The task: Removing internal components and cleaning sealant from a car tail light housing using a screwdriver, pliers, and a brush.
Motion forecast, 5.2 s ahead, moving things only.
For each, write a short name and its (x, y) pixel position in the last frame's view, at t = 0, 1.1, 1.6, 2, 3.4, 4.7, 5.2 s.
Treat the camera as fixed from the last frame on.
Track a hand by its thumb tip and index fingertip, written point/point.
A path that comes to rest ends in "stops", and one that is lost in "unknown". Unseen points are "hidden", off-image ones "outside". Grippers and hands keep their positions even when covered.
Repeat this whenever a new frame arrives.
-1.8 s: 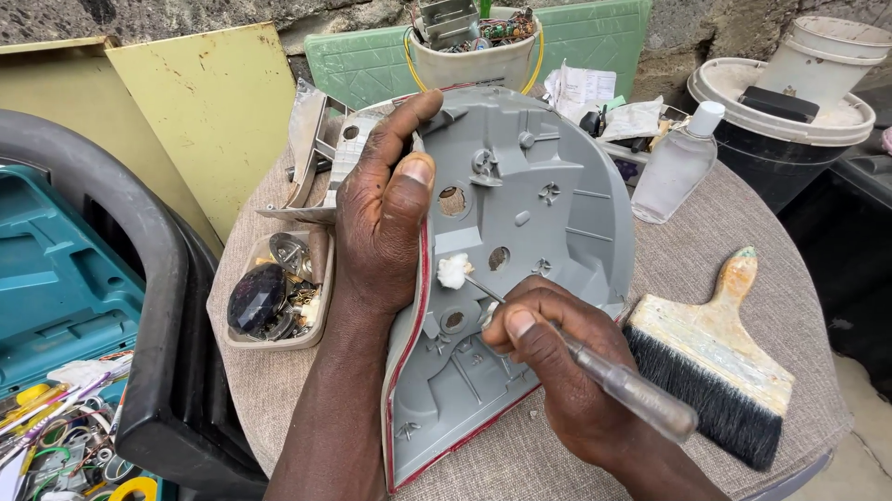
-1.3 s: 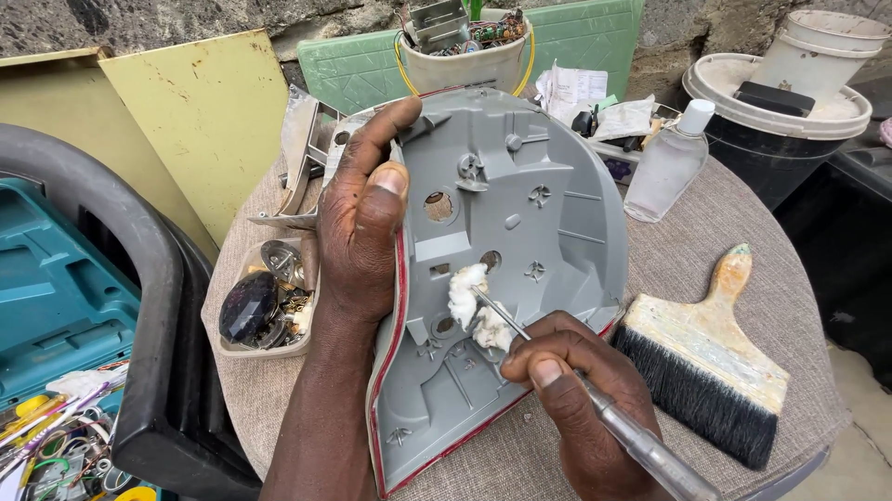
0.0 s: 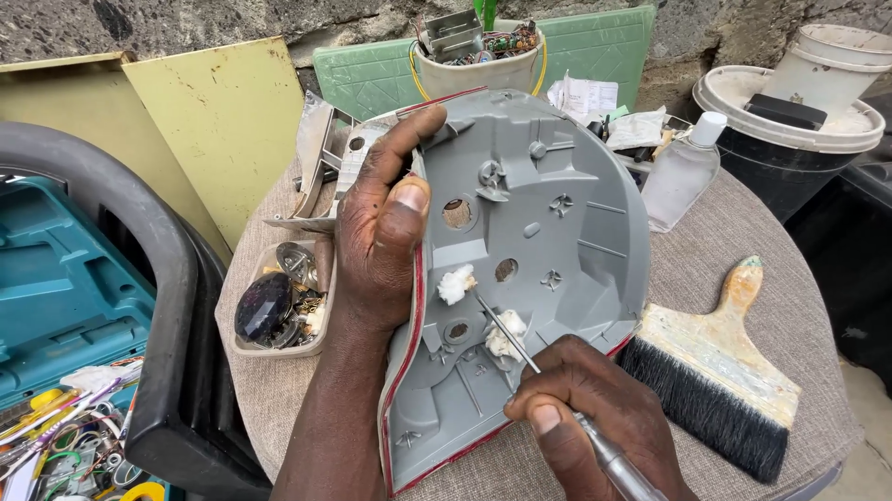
gray tail light housing with red rim: (513, 276) (516, 276) (502, 278) (493, 279) (512, 316) (512, 359) (462, 345)
clear-handled screwdriver: (578, 417) (589, 394) (527, 391) (503, 391) (754, 356) (682, 405) (688, 409)
white cotton wad: (456, 284) (463, 290) (471, 256) (461, 262) (583, 263) (566, 315) (570, 311)
left hand: (413, 187)/(436, 113) (416, 185)/(439, 113) (433, 178)/(439, 111) (433, 181)/(434, 114) (464, 189)/(486, 147) outside/(400, 374) (307, 376)/(327, 340)
right hand: (539, 397)/(507, 413) (533, 356)/(503, 375) (493, 349)/(477, 342) (486, 361)/(470, 353) (704, 336)/(659, 289) (665, 388)/(619, 348) (673, 383)/(632, 350)

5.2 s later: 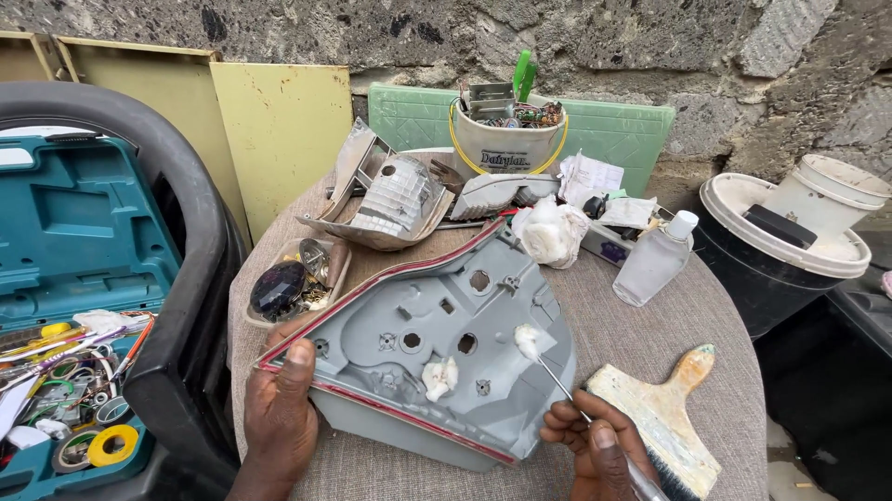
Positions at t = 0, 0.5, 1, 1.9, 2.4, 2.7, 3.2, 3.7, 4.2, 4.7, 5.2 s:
gray tail light housing with red rim: (435, 351) (412, 359) (414, 362) (428, 345) (422, 347) (421, 344) (418, 340) (413, 343) (412, 345) (415, 337) (416, 339)
clear-handled screwdriver: (610, 448) (626, 425) hidden hidden hidden (538, 412) stops
white cotton wad: (528, 341) (516, 370) (468, 406) (468, 406) (470, 396) (442, 392) (436, 384) (460, 352) (471, 317) (459, 303) (458, 312)
left hand: (305, 343)/(325, 321) (259, 324)/(291, 307) (262, 333)/(293, 317) (299, 283)/(321, 253) (303, 293)/(336, 262) (301, 294)/(327, 258) (301, 297)/(317, 261) (313, 306)/(333, 267) (314, 308)/(345, 276) (315, 310)/(338, 284) (317, 312)/(341, 288)
right hand: (607, 428)/(581, 395) (657, 405)/(592, 398) unknown

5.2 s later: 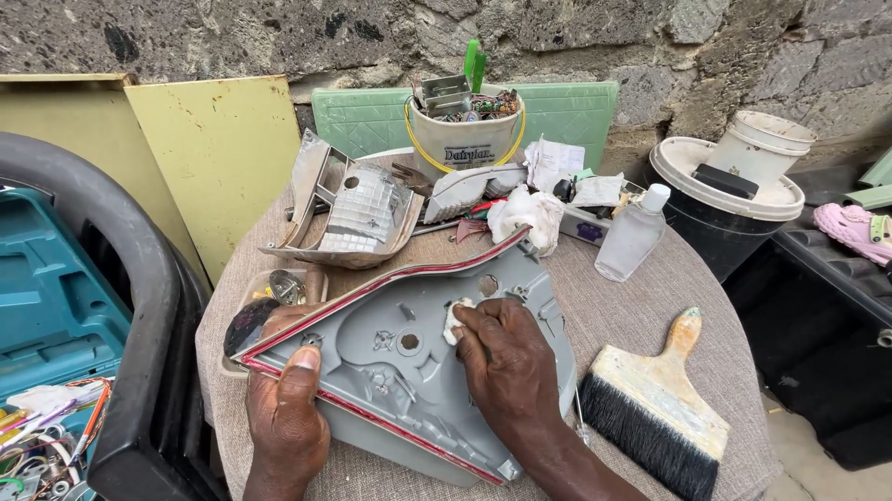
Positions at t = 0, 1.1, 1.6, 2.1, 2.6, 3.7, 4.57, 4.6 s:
gray tail light housing with red rim: (421, 359) (427, 363) (423, 356) (426, 355) (424, 357) (423, 359) (445, 361) (446, 362)
white cotton wad: (456, 320) (381, 301) (444, 351) (438, 369) (435, 374) (422, 368) (535, 403) (540, 407)
left hand: (309, 352)/(329, 319) (320, 352)/(336, 318) (313, 348)/(320, 307) (316, 350)/(323, 312) (318, 355)/(325, 322) (317, 369)/(339, 322) (326, 373)/(350, 327) (329, 369)/(351, 321)
right hand: (454, 327)/(455, 300) (435, 316)/(385, 301) (447, 347)/(442, 336) (450, 379)/(437, 358) (444, 384)/(431, 377) (422, 371)/(411, 359) (541, 385)/(517, 388) (547, 386)/(522, 386)

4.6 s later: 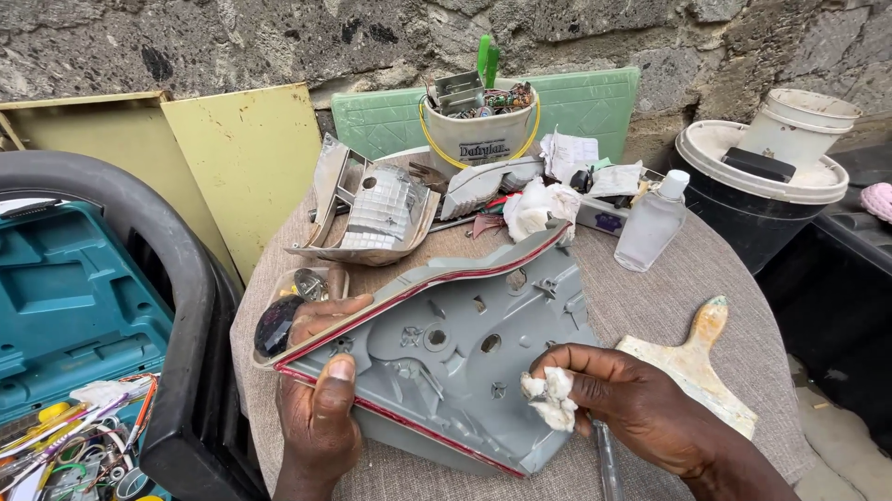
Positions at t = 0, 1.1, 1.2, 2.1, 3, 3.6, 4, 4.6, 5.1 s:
gray tail light housing with red rim: (453, 351) (455, 363) (454, 352) (457, 350) (460, 339) (451, 334) (456, 338) (461, 328) (461, 331)
white cotton wad: (551, 397) (508, 418) (502, 410) (521, 422) (563, 310) (558, 312) (565, 281) (564, 263) (542, 265)
left hand: (342, 356)/(362, 313) (369, 350)/(376, 316) (367, 348)/(376, 312) (378, 337)/(386, 301) (381, 341)/(377, 307) (379, 343)/(379, 309) (384, 345)/(385, 309) (387, 342)/(387, 310) (384, 338)/(384, 295)
right hand: (557, 377)/(534, 377) (513, 411)/(502, 413) (503, 415)/(491, 407) (530, 414)/(528, 428) (566, 308)/(567, 295) (563, 308)/(562, 297) (569, 286)/(567, 269) (567, 266)/(567, 251) (544, 237)/(542, 239)

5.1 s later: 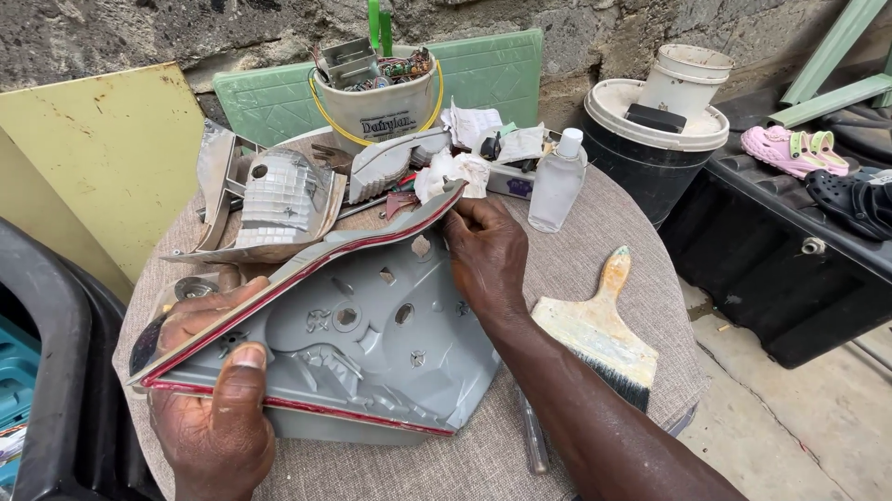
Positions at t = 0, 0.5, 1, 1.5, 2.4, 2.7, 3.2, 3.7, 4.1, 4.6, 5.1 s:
gray tail light housing with red rim: (348, 327) (343, 329) (348, 327) (350, 329) (339, 329) (333, 335) (337, 331) (328, 330) (327, 335) stops
white cotton wad: (443, 241) (422, 246) (425, 245) (431, 251) (427, 254) (419, 266) (409, 272) (417, 259) (425, 263) (429, 267) (446, 285)
right hand: (440, 211)/(441, 214) (436, 237)/(442, 242) (437, 247)/(434, 245) (432, 254)/(441, 252) (448, 256)/(430, 254) (435, 273)/(417, 264) (418, 274)/(408, 269) (440, 277)/(425, 257) (438, 272)/(438, 272) (437, 277)/(435, 279) (444, 298)/(444, 283)

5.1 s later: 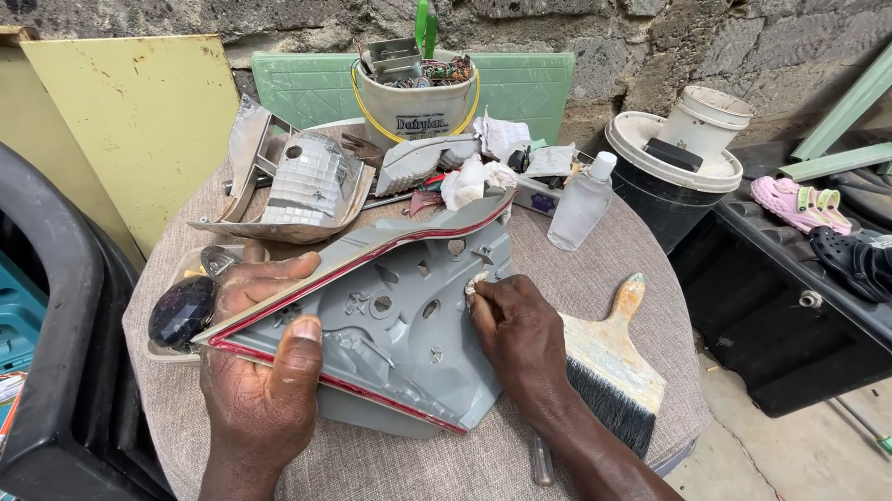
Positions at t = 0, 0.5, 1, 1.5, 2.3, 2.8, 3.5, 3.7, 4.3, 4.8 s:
gray tail light housing with red rim: (383, 315) (383, 316) (386, 318) (385, 319) (392, 317) (399, 301) (406, 299) (407, 294) (364, 287) (372, 287)
white cotton wad: (475, 284) (491, 257) (493, 268) (486, 253) (518, 277) (484, 277) (520, 264) (497, 263) (521, 269) (512, 261)
left hand: (307, 318)/(305, 277) (315, 327)/(311, 297) (317, 326)/(314, 298) (320, 327)/(315, 290) (314, 321)/(312, 279) (323, 319)/(315, 277) (328, 321)/(319, 281) (330, 318)/(323, 272) (242, 250)/(249, 242) (255, 259)/(259, 246)
right hand: (472, 296)/(473, 282) (489, 270)/(493, 266) (491, 271)/(491, 259) (490, 262)/(488, 241) (518, 273)/(513, 257) (491, 265)/(488, 255) (524, 252)/(521, 247) (503, 256)/(503, 252) (525, 265)/(523, 260) (522, 268)/(511, 262)

